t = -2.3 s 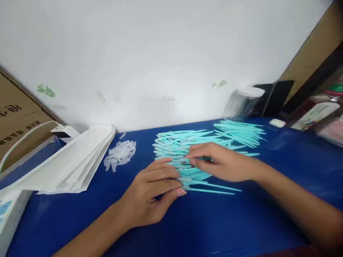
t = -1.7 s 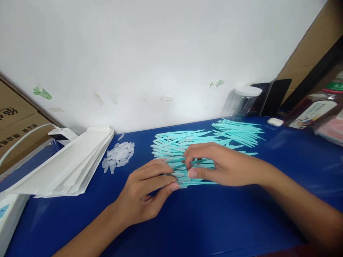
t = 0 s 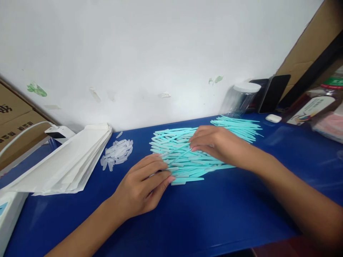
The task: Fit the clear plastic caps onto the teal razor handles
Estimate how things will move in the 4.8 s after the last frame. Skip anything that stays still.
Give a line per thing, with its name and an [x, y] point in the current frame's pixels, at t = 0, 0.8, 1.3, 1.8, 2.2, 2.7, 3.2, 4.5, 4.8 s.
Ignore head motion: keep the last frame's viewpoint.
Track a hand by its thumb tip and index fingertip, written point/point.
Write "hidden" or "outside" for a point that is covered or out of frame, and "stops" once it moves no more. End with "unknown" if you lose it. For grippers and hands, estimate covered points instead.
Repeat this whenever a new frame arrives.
teal razor handle: [185, 153] [195, 123] [233, 117] hidden hidden hidden hidden hidden hidden
teal razor handle: [183, 170] [179, 162] [180, 163] [180, 162] [182, 161] [225, 111] [233, 117] hidden hidden
clear plastic cap: hidden hidden hidden hidden hidden [142, 140] [133, 138] hidden hidden
left hand: [168, 177]/[174, 177] [163, 164]/[167, 163] [164, 166]/[168, 165] [164, 164]/[167, 163] [165, 166]/[169, 165] [154, 156]/[156, 155] [147, 151]/[147, 151] [118, 144]/[115, 146] [136, 144]/[135, 144]
right hand: [192, 149]/[193, 155] [202, 131]/[200, 132] [237, 121]/[236, 122] [203, 146]/[200, 140] [188, 164]/[185, 164] [230, 117]/[230, 116] [235, 117]/[236, 117] [219, 124]/[219, 126] [208, 143]/[204, 137]

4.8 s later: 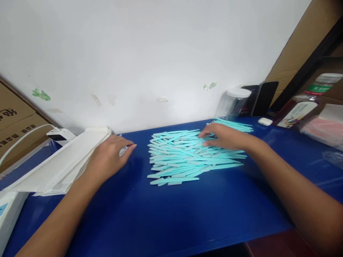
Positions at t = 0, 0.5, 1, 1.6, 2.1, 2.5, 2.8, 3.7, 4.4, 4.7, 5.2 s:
teal razor handle: hidden [201, 142] [187, 146] [187, 146] [175, 158] [178, 163] hidden hidden hidden hidden hidden
left hand: [135, 146]/[134, 146] [153, 157]/[155, 154] [156, 159]/[157, 156] [163, 170]/[168, 165] [168, 176]/[176, 175] [171, 178]/[180, 176] [168, 174]/[176, 171] [169, 178]/[176, 177] [170, 180]/[179, 179] [167, 176]/[175, 174] [165, 173]/[171, 170]
right hand: [203, 144]/[200, 139] [194, 143]/[198, 145] [185, 150]/[196, 153] [184, 150]/[195, 158] [185, 155]/[177, 156] [179, 162]/[174, 161] [186, 147]/[188, 152] [192, 143]/[194, 145] [180, 155]/[180, 156] [193, 134]/[193, 137] [197, 142]/[201, 144]

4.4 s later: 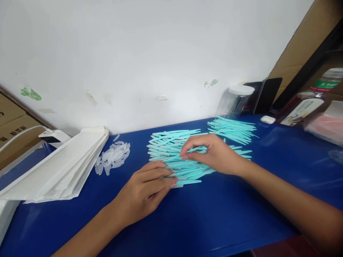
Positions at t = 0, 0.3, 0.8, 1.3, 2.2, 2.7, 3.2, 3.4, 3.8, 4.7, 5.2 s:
teal razor handle: hidden hidden hidden hidden [169, 143] [168, 143] [169, 144] [168, 144] [162, 140] [169, 152] [174, 159]
teal razor handle: hidden hidden [204, 142] [192, 137] [181, 166] [180, 167] [180, 167] [179, 166] [191, 148] [227, 123] hidden
left hand: [171, 185]/[180, 184] [167, 180]/[176, 178] [165, 177]/[172, 175] [165, 174]/[169, 170] [164, 175]/[168, 171] [163, 174]/[167, 170] [164, 174]/[168, 170] [162, 174]/[166, 169] [157, 167]/[159, 166] [166, 179]/[170, 175] [173, 189]/[177, 182]
right hand: [181, 157]/[181, 159] [195, 135]/[194, 137] [198, 142]/[202, 145] [196, 136]/[195, 138] [183, 177]/[179, 169] [183, 173]/[180, 163] [183, 175]/[182, 174] [184, 168]/[182, 173] [191, 153]/[190, 160] [221, 115]/[222, 118] [187, 172]/[181, 171]

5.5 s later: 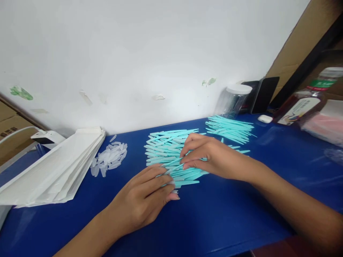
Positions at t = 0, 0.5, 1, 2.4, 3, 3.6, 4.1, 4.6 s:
teal razor handle: [177, 167] [200, 123] [230, 120] hidden hidden hidden hidden hidden
teal razor handle: hidden hidden hidden hidden hidden [179, 166] [182, 154] [184, 151]
clear plastic cap: hidden hidden [123, 148] [134, 151] stops
left hand: [175, 194]/[179, 190] [164, 181]/[168, 178] [125, 148]/[119, 153] [113, 146]/[111, 143] [163, 189]/[153, 187] [160, 174]/[155, 174] [158, 166]/[155, 163] [160, 169]/[159, 169]
right hand: [185, 168]/[182, 170] [208, 129]/[206, 131] [233, 120]/[234, 121] [206, 129]/[209, 132] [188, 187]/[189, 178] [184, 169]/[186, 168] [186, 154]/[187, 156] [185, 153]/[184, 153]

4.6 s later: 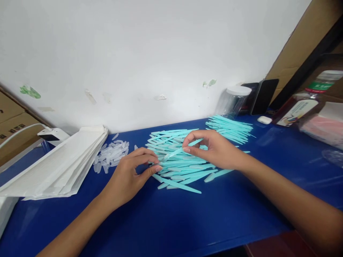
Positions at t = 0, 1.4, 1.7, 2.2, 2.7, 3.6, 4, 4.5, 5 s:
teal razor handle: [184, 148] [173, 163] hidden hidden hidden hidden hidden hidden hidden
left hand: [161, 166]/[160, 165] [159, 168]/[161, 166] [161, 174]/[163, 173] [163, 177]/[167, 173] [163, 177]/[167, 174] [172, 187]/[176, 183] [176, 192]/[182, 187] stops
right hand: [184, 151]/[184, 151] [180, 167]/[180, 166] [180, 166]/[181, 168] [186, 143]/[188, 146] [196, 162]/[199, 157] [185, 161]/[177, 161] [179, 173]/[173, 173] [191, 151]/[195, 152] [188, 153]/[190, 154]

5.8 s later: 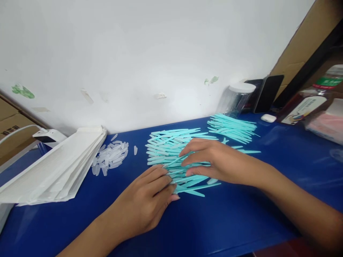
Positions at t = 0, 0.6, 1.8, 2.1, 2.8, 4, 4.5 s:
teal razor handle: hidden [177, 169] [230, 122] [231, 119] hidden hidden hidden
teal razor handle: [180, 166] [175, 164] [172, 164] [174, 168] [180, 173] [231, 107] [229, 122]
left hand: [176, 195]/[180, 189] [177, 199]/[181, 195] [164, 184]/[170, 180] [166, 186]/[171, 184] [166, 183]/[169, 180] [154, 167]/[154, 168] [128, 149]/[123, 151]

